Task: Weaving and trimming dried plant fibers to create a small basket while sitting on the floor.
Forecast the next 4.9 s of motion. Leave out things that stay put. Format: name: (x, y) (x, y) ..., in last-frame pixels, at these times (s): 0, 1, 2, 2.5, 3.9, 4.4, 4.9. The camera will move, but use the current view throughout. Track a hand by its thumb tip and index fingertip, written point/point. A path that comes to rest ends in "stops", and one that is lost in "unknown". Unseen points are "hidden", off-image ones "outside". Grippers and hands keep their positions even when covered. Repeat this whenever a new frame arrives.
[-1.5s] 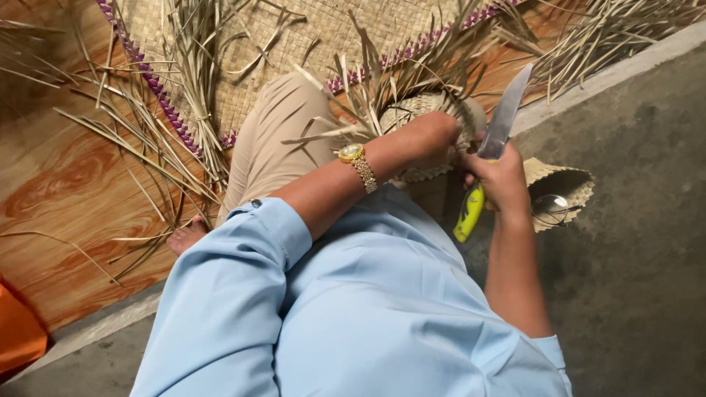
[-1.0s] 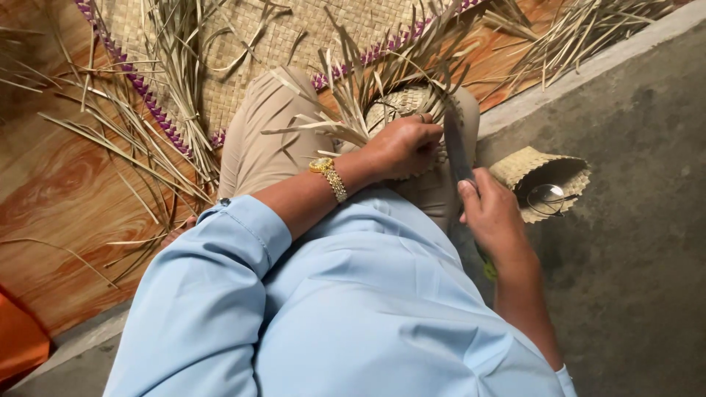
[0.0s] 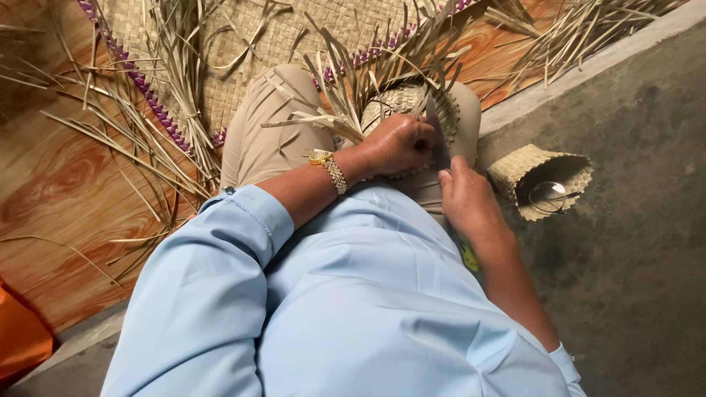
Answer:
knife with yellow-green handle: (445, 171) (477, 148) (476, 134) (468, 161) (433, 158) (461, 146) (448, 134)
unfinished woven basket with loose fibers: (408, 121) (418, 113) (429, 110) (408, 116) (403, 113) (395, 112) (405, 109)
left hand: (425, 156)/(424, 149) (425, 127)/(415, 122) (430, 142)/(427, 138) (419, 146)/(420, 134) (419, 159)/(425, 152) (401, 103)/(403, 100) (399, 140)/(402, 131)
right hand: (443, 173)/(452, 179) (446, 150)/(457, 141) (440, 142)/(463, 140) (460, 161)/(464, 163) (431, 162)/(438, 163) (439, 151)/(451, 141) (423, 140)/(442, 126)

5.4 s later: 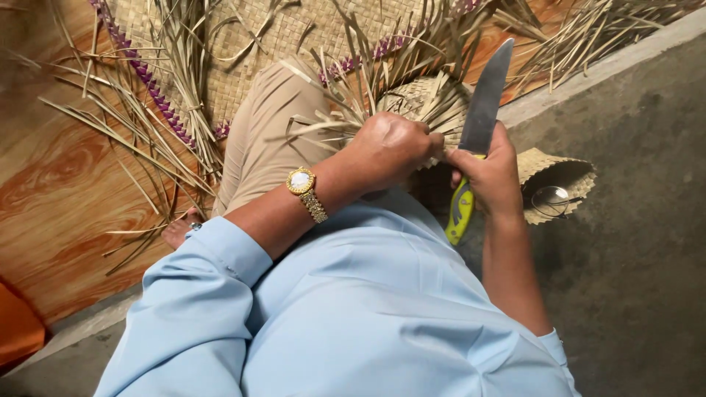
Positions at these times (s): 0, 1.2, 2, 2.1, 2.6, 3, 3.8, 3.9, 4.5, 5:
knife with yellow-green handle: (475, 143) (476, 142) (473, 173) (468, 174) (458, 172) (458, 171) (484, 146) (483, 142) (470, 144) (459, 148)
unfinished woven basket with loose fibers: (425, 119) (422, 120) (413, 115) (413, 116) (415, 116) (416, 116) (414, 120) (414, 120) (406, 116) (403, 117)
left hand: (419, 146)/(422, 153) (433, 154)/(431, 137) (436, 145)/(427, 137) (437, 146)/(427, 137) (432, 143)/(426, 136) (431, 141)/(428, 136) (428, 116)/(434, 107) (430, 122)/(442, 111) (417, 139)/(410, 114) (415, 133)/(405, 128)
right hand: (447, 151)/(469, 137) (451, 153)/(469, 138) (469, 173)/(471, 177) (464, 177)/(466, 179) (455, 176)/(459, 179) (455, 176)/(459, 179) (464, 147)/(479, 136) (463, 143)/(475, 134) (460, 148)/(466, 147) (453, 155)/(458, 147)

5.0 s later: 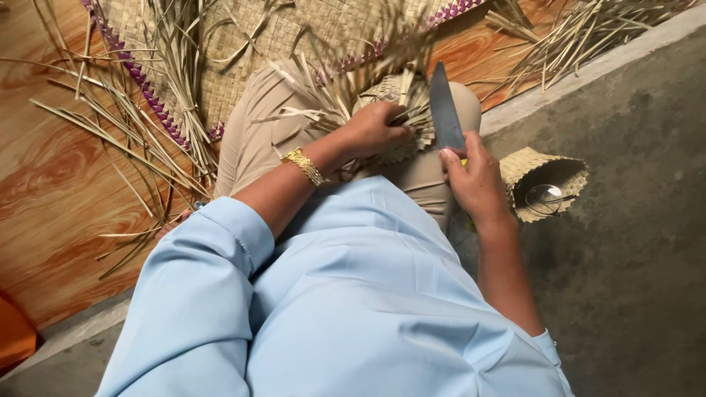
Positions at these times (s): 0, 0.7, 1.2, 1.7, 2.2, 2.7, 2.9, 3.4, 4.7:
knife with yellow-green handle: (453, 147) (487, 118) (536, 122) (512, 143) (480, 157) (476, 161) (474, 162) (466, 164) (523, 135)
unfinished woven basket with loose fibers: (397, 116) (438, 97) (457, 155) (429, 145) (422, 140) (421, 141) (420, 141) (416, 145) (465, 124)
left hand: (410, 131)/(400, 127) (436, 105)/(448, 76) (495, 119)/(503, 71) (455, 123)/(438, 117) (454, 144)/(442, 135) (455, 141)/(446, 133) (452, 143)/(444, 134) (459, 139)/(452, 132) (452, 123)/(445, 125)
right hand: (448, 153)/(452, 145) (450, 124)/(485, 104) (495, 155)/(517, 124) (498, 156)/(506, 155) (458, 164)/(484, 162) (462, 161)/(478, 162) (452, 165)/(474, 163) (449, 175)/(473, 176) (470, 139)/(490, 144)

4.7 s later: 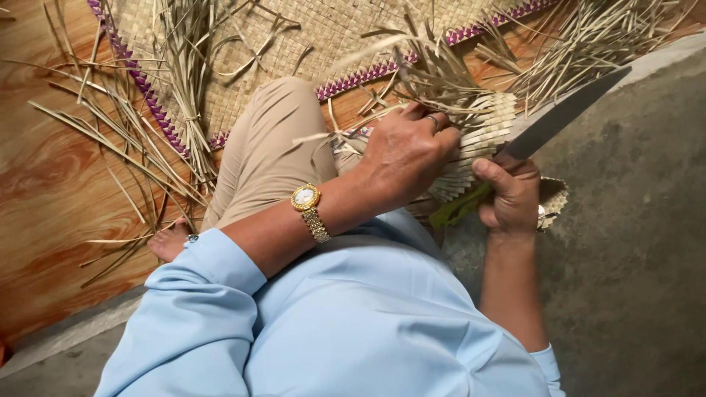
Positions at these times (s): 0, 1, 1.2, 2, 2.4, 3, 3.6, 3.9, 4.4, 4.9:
knife with yellow-green handle: (515, 152) (486, 151) (467, 160) (483, 189) (470, 200) (458, 190) (456, 201) (446, 193) (438, 187) (435, 186)
unfinished woven basket with loose fibers: (463, 141) (423, 127) (402, 140) (402, 117) (401, 132) stops
left hand: (452, 139)/(446, 141) (429, 145)/(440, 130) (430, 152)/(424, 140) (419, 124)/(431, 104) (420, 161)/(421, 154) (418, 156)/(416, 154) (410, 153)/(411, 152) stops
right hand: (467, 155)/(485, 160) (450, 150)/(460, 142) (451, 156)/(460, 149) (486, 192)/(481, 177) (472, 204)/(470, 190) (457, 191)/(458, 175) (456, 199)/(455, 183) (446, 190)/(446, 175) (441, 189)/(441, 174) (438, 189)/(440, 172)

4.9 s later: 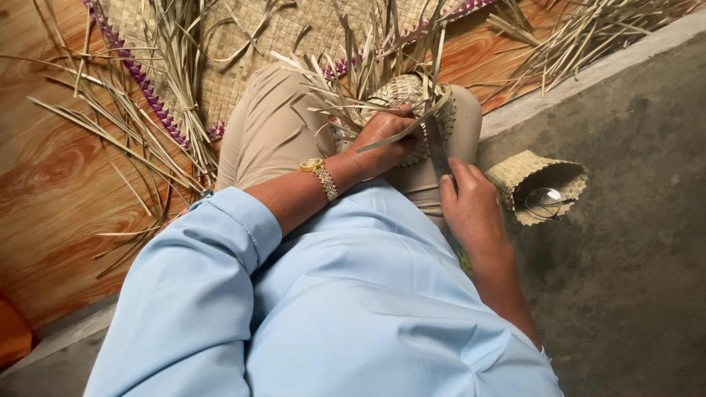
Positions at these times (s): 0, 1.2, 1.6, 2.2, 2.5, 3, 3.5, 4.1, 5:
knife with yellow-green handle: (443, 174) (439, 168) (464, 140) (472, 135) (466, 135) (454, 133) (459, 150) (456, 179) (443, 174)
unfinished woven basket with loose fibers: (408, 118) (408, 117) (418, 109) (427, 111) (421, 110) (416, 106) (410, 113) stops
left hand: (416, 142)/(417, 142) (405, 129)/(403, 132) (419, 125)/(410, 108) (415, 120)/(419, 124) (414, 126)/(413, 128) (420, 141)/(427, 135) (425, 138)/(428, 128) (427, 143)/(428, 130) (423, 139)/(430, 134)
right hand: (447, 178)/(448, 160) (437, 171)/(443, 155) (434, 143)/(461, 126) (446, 138)/(469, 125) (442, 139)/(463, 124) (431, 139)/(452, 117) (444, 148)/(457, 128) (451, 180)/(448, 172) (436, 170)/(434, 166)

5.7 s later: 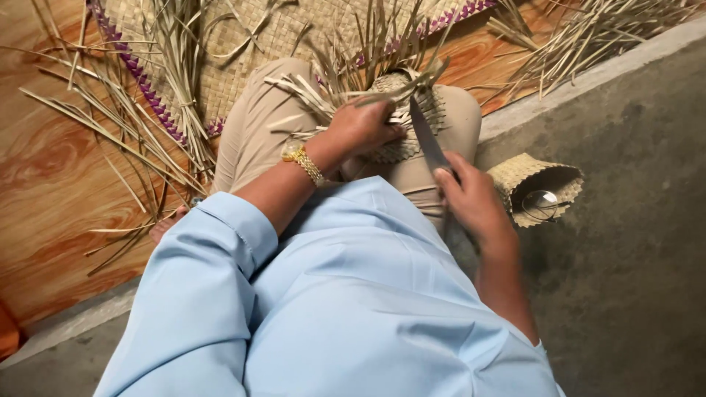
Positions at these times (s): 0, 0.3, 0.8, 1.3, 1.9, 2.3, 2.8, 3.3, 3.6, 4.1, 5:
knife with yellow-green handle: (442, 171) (490, 161) (489, 133) (487, 130) (480, 156) (469, 186) (461, 180) (455, 174) (452, 168) (485, 144) (475, 137)
unfinished woven basket with loose fibers: (402, 115) (411, 113) (448, 105) (443, 101) (424, 113) (419, 112) (418, 112) (417, 114) (416, 115) (412, 114) (427, 110)
left hand: (406, 135)/(388, 123) (416, 124)/(404, 120) (432, 114)/(445, 98) (417, 130)/(424, 136) (445, 147)/(443, 131) (438, 144)/(444, 132) (436, 143)/(444, 133) (433, 140)/(434, 134) (442, 133)/(434, 125) (419, 92)/(420, 101) (421, 133)/(429, 133)
right hand: (441, 175)/(436, 159) (456, 170)/(464, 152) (442, 135)/(462, 133) (444, 134)/(462, 135) (462, 151)/(465, 146) (464, 187)/(464, 199) (458, 180)/(458, 189) (451, 172)/(451, 179) (447, 163)/(445, 168) (453, 147)/(462, 143) (439, 146)/(452, 137)

